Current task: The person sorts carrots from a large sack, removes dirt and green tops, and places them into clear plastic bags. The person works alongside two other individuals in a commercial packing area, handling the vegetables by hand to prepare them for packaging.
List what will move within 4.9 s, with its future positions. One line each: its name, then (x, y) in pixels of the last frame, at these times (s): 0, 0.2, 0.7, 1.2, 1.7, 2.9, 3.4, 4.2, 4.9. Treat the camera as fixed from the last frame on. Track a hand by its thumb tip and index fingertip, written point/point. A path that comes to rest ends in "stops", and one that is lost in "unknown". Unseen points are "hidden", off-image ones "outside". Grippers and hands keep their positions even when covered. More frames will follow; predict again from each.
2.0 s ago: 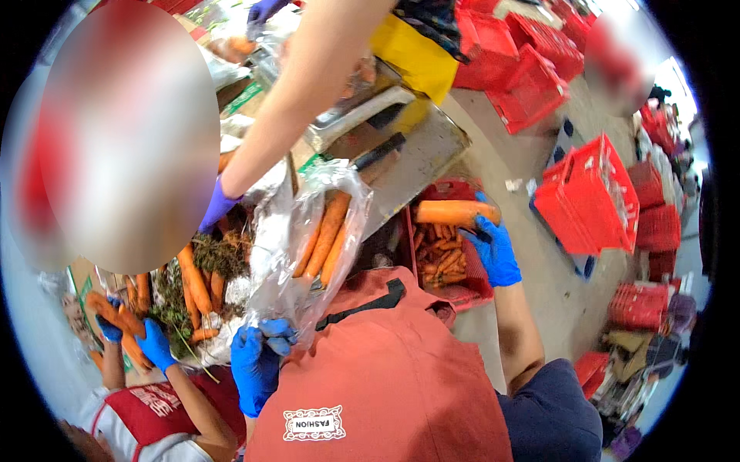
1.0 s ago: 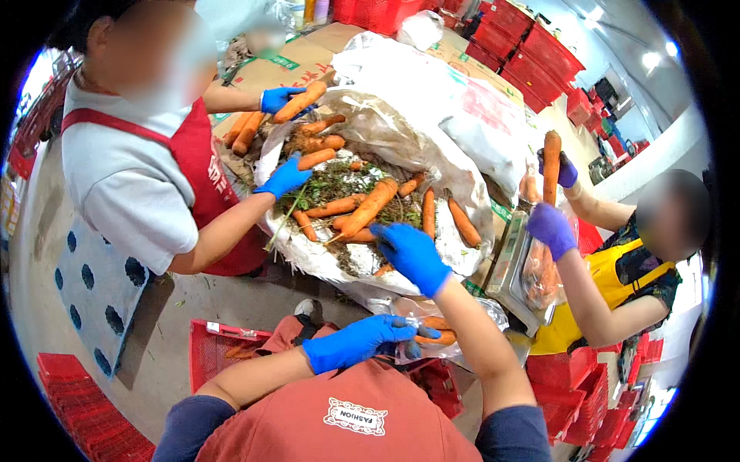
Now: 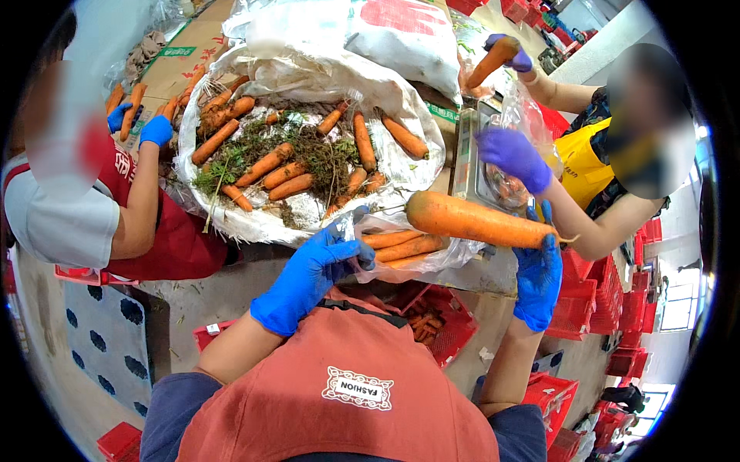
clear plastic bag of carrots: (410, 246) (411, 248) (371, 262) (387, 236) (383, 229) (424, 238) (425, 243) (377, 233) (371, 225)
large carrot with thin root tail: (480, 222) (487, 204) (363, 187) (350, 195) (332, 196) (380, 229) hidden hidden hidden
slender carrot: (215, 141) (215, 141) (215, 141) (215, 141) (215, 141) (215, 141) (215, 141) (207, 141) (257, 113)
left hand: (351, 242)/(359, 220) (367, 248)/(370, 231) (362, 169)/(382, 184) (340, 177)/(368, 178) (310, 173)/(357, 178) (383, 252)/(379, 201) (375, 240)/(392, 207) (344, 239)/(355, 203) (343, 240)/(361, 205)
right hand: (551, 235)/(543, 209) (561, 230)/(553, 201) (411, 236)/(379, 213) (350, 108)/(318, 131) (362, 119)/(364, 112) (386, 239)/(385, 219) (427, 246)/(418, 229) (248, 138)/(237, 135) (299, 122)/(300, 110)

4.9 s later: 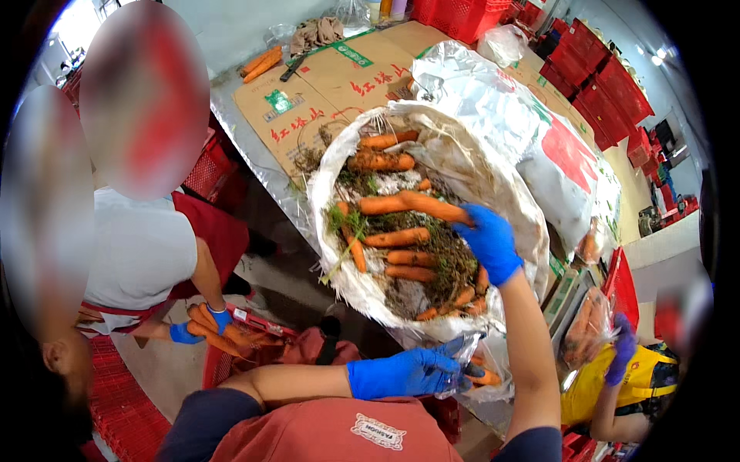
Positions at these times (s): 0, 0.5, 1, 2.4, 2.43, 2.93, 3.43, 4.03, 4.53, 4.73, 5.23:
clear plastic bag of carrots: (476, 370) (504, 392) (509, 394) (491, 373) (494, 376) (481, 377) (482, 375) (476, 357) (461, 359) (467, 367) (459, 374)
slender carrot: (437, 208) (463, 448) hidden hidden hidden hidden hidden hidden hidden hidden hidden
tapered carrot: (519, 276) (519, 276) (519, 276) (513, 283) (520, 292) (467, 370) hidden hidden hidden hidden hidden
pair of carrots: (410, 266) (410, 266) (410, 266) (410, 266) (410, 266) (410, 266) (410, 266) (410, 266) (425, 257) (415, 258) (407, 254)
left hand: (452, 373)/(476, 346) (456, 398)/(485, 365) (459, 410)/(485, 373) (442, 378)/(470, 346) (442, 373)/(468, 342) (449, 396)/(480, 361) (447, 389)/(476, 359) (441, 367)/(473, 348) (441, 360)/(468, 349) (448, 371)/(473, 366) (432, 381)/(459, 373)
right hand: (458, 229)/(463, 216) (464, 452)/(459, 452) (503, 429)/(502, 423) (522, 295)/(512, 298) (529, 303)/(516, 306) (488, 371)/(493, 356) (443, 293)/(452, 247) (476, 244)/(475, 212) (440, 252)/(437, 238) (510, 231)/(500, 220) (415, 259)/(413, 244)

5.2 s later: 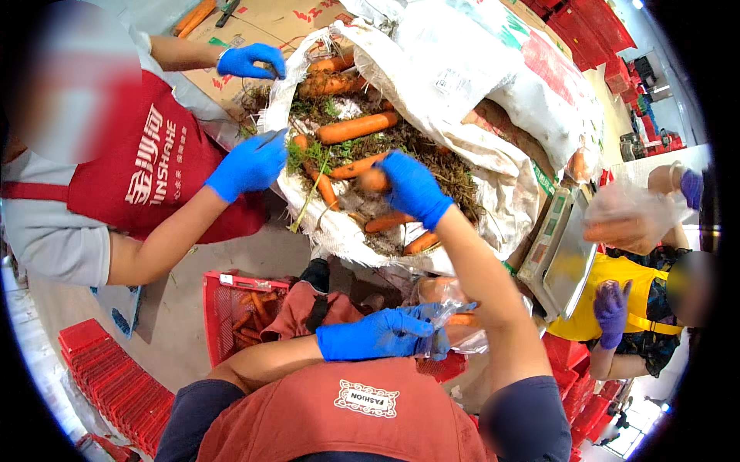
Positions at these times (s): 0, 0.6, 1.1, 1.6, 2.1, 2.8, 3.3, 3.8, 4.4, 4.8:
clear plastic bag of carrots: (453, 316) (460, 321) (502, 326) (483, 322) (475, 322) (498, 309) (658, 236) (566, 151) (537, 146) (537, 146)
pair of carrots: (375, 181) (426, 181) (577, 293) (468, 301) hidden hidden hidden hidden hidden hidden
left hand: (424, 328)/(454, 313) (430, 332)/(455, 312) (457, 309)/(473, 259) (435, 327)/(462, 281) (431, 358)/(459, 331) (461, 336)/(483, 320) (671, 89)/(667, 116) (552, 102)/(554, 105) (361, 229)/(364, 215) (421, 233)/(429, 226)
right hand: (386, 186)/(381, 168) (425, 192)/(428, 169) (573, 285)/(572, 249) (489, 331)/(503, 301) (441, 192)/(447, 165) (535, 335)/(536, 331) (677, 280)/(672, 248) (606, 192)/(597, 179) (474, 255)/(508, 243) (471, 252)/(511, 239)

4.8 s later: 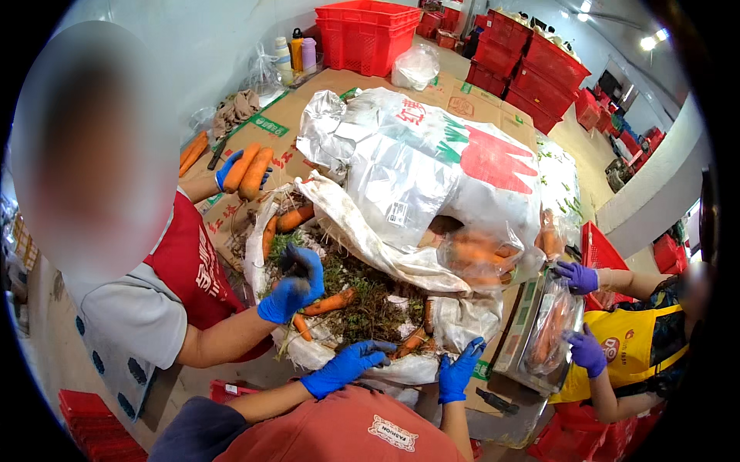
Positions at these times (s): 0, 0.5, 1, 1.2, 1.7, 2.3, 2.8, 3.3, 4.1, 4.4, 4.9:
left hand: (381, 354)/(391, 346) (388, 314)/(400, 307) (411, 317)/(416, 304) (408, 190)/(410, 157) (423, 108)/(417, 76) (428, 105)/(418, 84) (430, 105)/(420, 85) (437, 207)/(439, 178) (416, 160)/(415, 126) (426, 112)/(419, 81) (423, 113)/(420, 85)

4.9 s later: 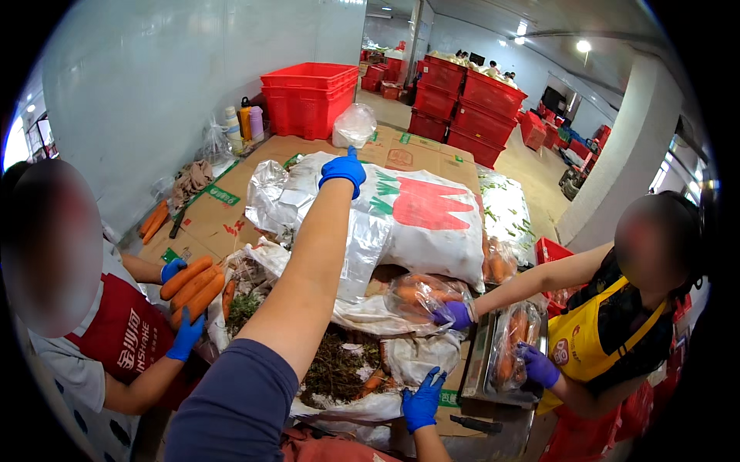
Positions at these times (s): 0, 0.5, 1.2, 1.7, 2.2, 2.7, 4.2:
open white woven sack: (347, 358) (347, 358) (347, 358) (347, 358) (333, 346) (346, 350) (346, 339)
left hand: (352, 174)/(348, 147) (358, 173)/(351, 161) (340, 182)/(342, 158) (343, 162)/(338, 149) (375, 395)/(375, 386) (400, 369)/(402, 355) (367, 285)/(381, 274)
right hand: (404, 391)/(439, 368) (402, 391)/(437, 370) (400, 390)/(433, 370) (408, 390)/(440, 368) (412, 368)/(427, 357) (453, 367)/(439, 355) (408, 350)/(408, 343)

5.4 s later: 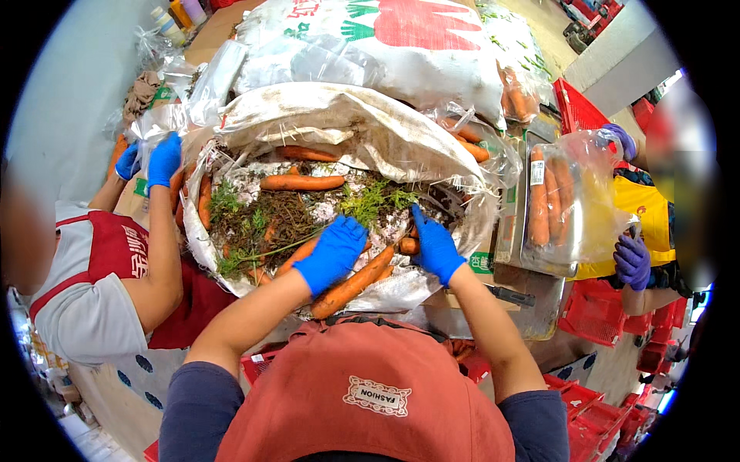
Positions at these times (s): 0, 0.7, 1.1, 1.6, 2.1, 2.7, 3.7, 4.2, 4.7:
open white woven sack: (335, 196) (335, 196) (335, 196) (335, 196) (335, 196) (335, 196) (335, 196) (335, 196) (339, 211)
handful of small carrot pieces: (408, 245) (462, 274) (512, 382) hidden hidden hidden hidden hidden hidden
long dirty carrot: (353, 284) (353, 284) (353, 284) (366, 242) (383, 279) stops
thick carrot with broken tip: (330, 254) (330, 254) (330, 254) (334, 250) (338, 245) (342, 267) hidden hidden hidden
large misshapen carrot: hidden hidden hidden hidden (422, 257) hidden (423, 283) (407, 287) (269, 266)
left hand: (354, 243)/(360, 232) (419, 272)/(423, 237) (344, 301)/(345, 264) (348, 264)/(343, 236) (328, 276)/(316, 243) (337, 296)/(329, 261) (427, 294)/(418, 270) (382, 316)/(395, 286) (218, 263)/(249, 256)
right hand: (413, 246)/(418, 204) (489, 286)/(460, 239) (529, 384)/(516, 380) (414, 275)/(417, 261) (389, 284)/(384, 269) (402, 277)/(396, 250) (477, 319)/(476, 304) (441, 274)/(437, 256) (463, 263)/(466, 261)

